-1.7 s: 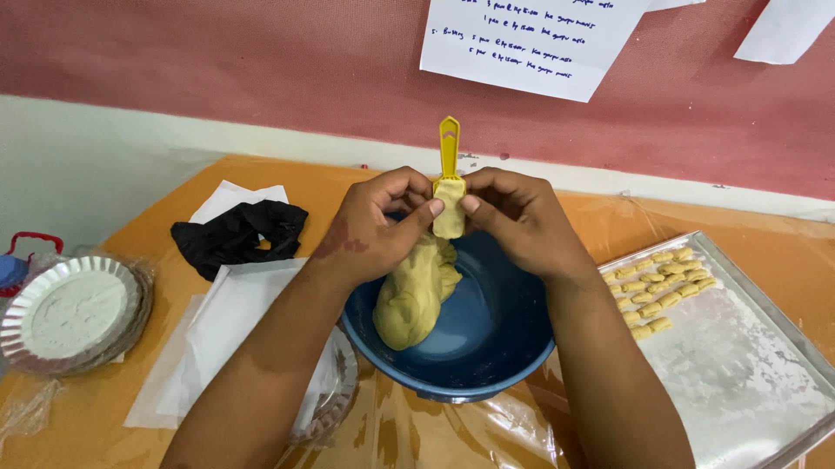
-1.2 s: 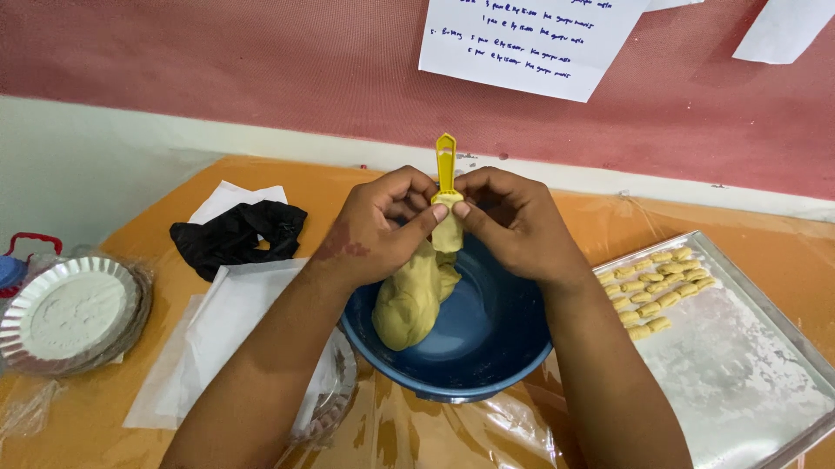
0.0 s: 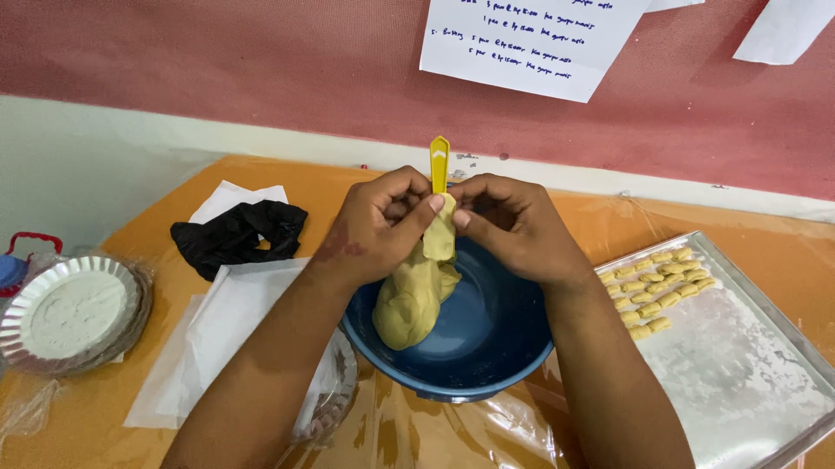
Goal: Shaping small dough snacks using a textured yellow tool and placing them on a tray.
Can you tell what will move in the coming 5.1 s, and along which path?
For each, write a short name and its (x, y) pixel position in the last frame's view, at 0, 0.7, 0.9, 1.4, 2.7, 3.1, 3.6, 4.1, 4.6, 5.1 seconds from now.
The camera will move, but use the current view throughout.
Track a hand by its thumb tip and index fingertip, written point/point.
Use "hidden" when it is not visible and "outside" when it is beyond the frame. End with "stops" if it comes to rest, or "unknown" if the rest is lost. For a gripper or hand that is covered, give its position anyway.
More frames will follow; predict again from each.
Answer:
yellow plastic ridged shaping tool: (440, 190) (448, 177) (440, 177) (442, 138) (446, 193) (449, 192) (451, 199) (455, 151) (452, 149) (450, 171)
small flattened piece of dough: (440, 228) (445, 211) (441, 212) (446, 176) (441, 229) (445, 230) (445, 234) (452, 188) (450, 183) (447, 205)
left hand: (435, 200)/(433, 212) (449, 207)/(444, 219) (449, 201)/(443, 215) (440, 208)/(435, 232) (439, 209)/(440, 219) (446, 213)/(440, 222) (438, 208)/(442, 228) stops
right hand: (447, 211)/(440, 205) (452, 203)/(447, 191) (455, 200)/(445, 188) (448, 212)/(445, 185) (453, 199)/(445, 199) (458, 206)/(453, 206) (455, 207)/(454, 206) (467, 191)/(459, 189) (451, 207)/(446, 191) (452, 203)/(452, 204)

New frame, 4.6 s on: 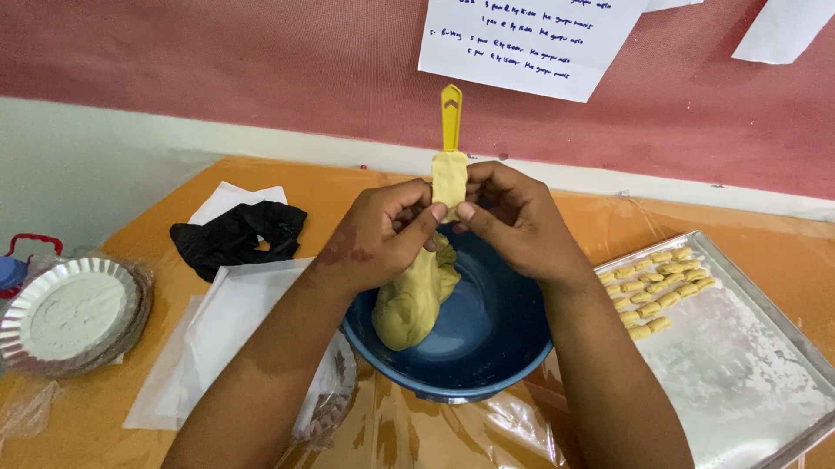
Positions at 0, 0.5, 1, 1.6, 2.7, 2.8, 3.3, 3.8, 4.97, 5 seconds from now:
yellow plastic ridged shaping tool: (450, 150) (449, 172) (442, 180) (453, 180) (452, 177) (457, 168) (443, 164) (455, 157) (458, 178) (459, 178)
small flattened piece of dough: (449, 184) (446, 205) (442, 214) (449, 215) (451, 211) (456, 203) (445, 198) (452, 192) (455, 214) (456, 214)
right hand: (450, 207)/(444, 191) (451, 204)/(450, 204) (452, 211)/(451, 215) (461, 195)/(455, 194) (456, 202)/(455, 204) (464, 197)/(463, 199) (452, 204)/(451, 209) (462, 199)/(456, 206) stops

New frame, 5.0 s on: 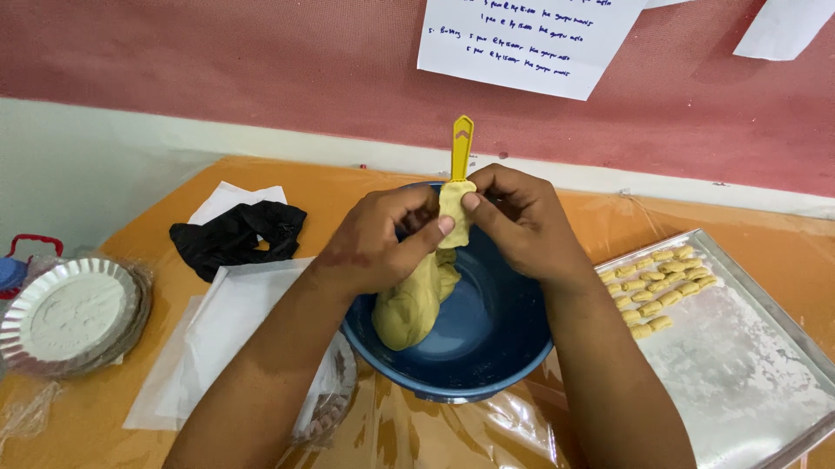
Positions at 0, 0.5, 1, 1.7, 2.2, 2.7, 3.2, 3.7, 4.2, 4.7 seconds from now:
yellow plastic ridged shaping tool: (458, 177) (443, 196) (429, 199) (411, 165) (446, 196) (449, 208) stops
small flattened piece of dough: (455, 214) (445, 232) (447, 244) (455, 148) (466, 156) (464, 166) (464, 164) (473, 169) (476, 171) (473, 165)
left hand: (447, 217)/(432, 235) (438, 201)/(435, 219) (438, 198)/(440, 199) (413, 165)/(395, 174) (444, 210)/(456, 200) (445, 232)/(445, 216) (449, 231)/(447, 215) (453, 242)/(451, 223) stops
right hand: (462, 195)/(459, 204) (457, 203)/(442, 209) (448, 212)/(447, 223) (453, 205)/(460, 167) (445, 211)/(462, 162) (445, 205)/(461, 176) (452, 201)/(458, 171) (461, 189)/(473, 153) (462, 189)/(482, 136) (462, 186)/(489, 133)

